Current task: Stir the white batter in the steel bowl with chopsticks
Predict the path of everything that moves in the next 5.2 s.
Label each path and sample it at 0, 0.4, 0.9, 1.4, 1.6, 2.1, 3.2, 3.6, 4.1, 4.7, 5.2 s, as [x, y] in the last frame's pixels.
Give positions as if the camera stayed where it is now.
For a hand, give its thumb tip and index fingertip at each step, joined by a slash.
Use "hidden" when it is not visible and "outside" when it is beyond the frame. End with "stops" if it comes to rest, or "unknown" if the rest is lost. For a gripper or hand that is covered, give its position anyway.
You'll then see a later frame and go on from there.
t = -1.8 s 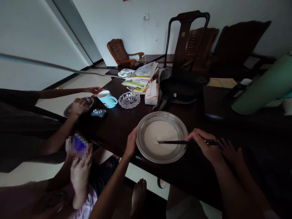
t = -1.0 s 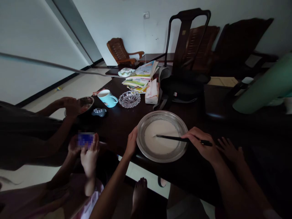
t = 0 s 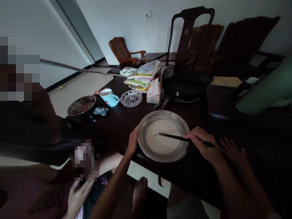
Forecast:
pair of black chopsticks: [187, 140] [191, 139] [189, 145] [189, 139] [185, 143] [192, 138] [193, 141] [188, 141] [192, 137] [188, 139] [196, 137]
right hand: [192, 135]/[187, 140] [196, 134]/[190, 140] [194, 136]/[188, 144] [195, 134]/[189, 142] [193, 135]/[189, 143] [196, 132]/[190, 139] [197, 132]/[190, 139] [194, 133]/[189, 140] [197, 131]/[191, 138] [195, 132]/[190, 137] [200, 128]/[194, 135]

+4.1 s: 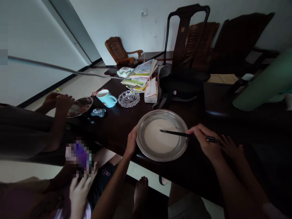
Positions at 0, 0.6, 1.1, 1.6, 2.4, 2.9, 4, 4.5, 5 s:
right hand: [194, 130]/[188, 137] [192, 130]/[187, 136] [197, 126]/[191, 133] [200, 128]/[193, 132] [195, 128]/[189, 134] [193, 128]/[189, 132] [198, 127]/[192, 133] [197, 126]/[190, 131] [194, 126]/[188, 130]

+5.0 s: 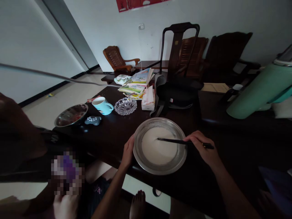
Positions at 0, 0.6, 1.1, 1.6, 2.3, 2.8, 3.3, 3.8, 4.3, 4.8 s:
pair of black chopsticks: [185, 142] [189, 146] [192, 142] [195, 146] [193, 143] [187, 149] [187, 144] [194, 146] [187, 149] [186, 145]
right hand: [192, 136]/[187, 140] [197, 133]/[191, 138] [199, 133]/[193, 137] [201, 133]/[194, 139] [197, 134]/[192, 140] [194, 138]/[189, 144] [193, 136]/[188, 142] [198, 133]/[193, 141] [193, 137]/[188, 144] [193, 138]/[188, 142]

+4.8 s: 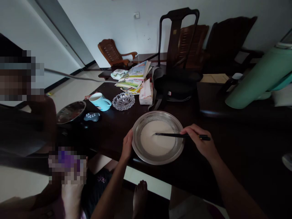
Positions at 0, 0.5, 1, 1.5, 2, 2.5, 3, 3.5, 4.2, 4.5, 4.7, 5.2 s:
pair of black chopsticks: [182, 136] [191, 137] [183, 140] [184, 135] [187, 139] [181, 137] [189, 137] [181, 140] [181, 139] [184, 139] [188, 135] [183, 141]
right hand: [189, 128]/[184, 133] [194, 126]/[189, 132] [189, 129]/[184, 135] [189, 129]/[184, 134] [190, 128]/[185, 134] [186, 130]/[183, 136] [192, 127]/[187, 134] [187, 130]/[183, 136] [187, 130]/[183, 135] [188, 129]/[184, 136] [190, 127]/[186, 134] [187, 131]/[183, 138]

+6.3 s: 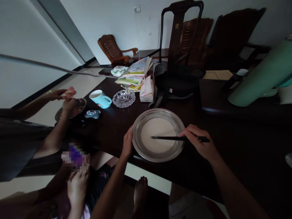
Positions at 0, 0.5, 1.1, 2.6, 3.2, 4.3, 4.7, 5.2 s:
pair of black chopsticks: [181, 139] [189, 135] [182, 135] [187, 134] [180, 137] [182, 135] [186, 134] [187, 139]
right hand: [187, 131]/[183, 138] [191, 127]/[186, 134] [188, 130]/[183, 135] [190, 128]/[186, 134] [186, 131]/[182, 136] [187, 130]/[183, 135] stops

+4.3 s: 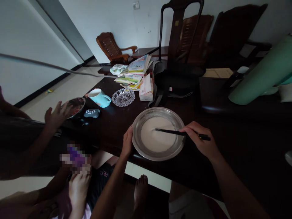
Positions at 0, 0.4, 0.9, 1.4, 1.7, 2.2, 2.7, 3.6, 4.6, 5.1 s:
pair of black chopsticks: [182, 133] [186, 133] [187, 138] [186, 132] [183, 134] [188, 138] [183, 134] [181, 137] [181, 136] [187, 131]

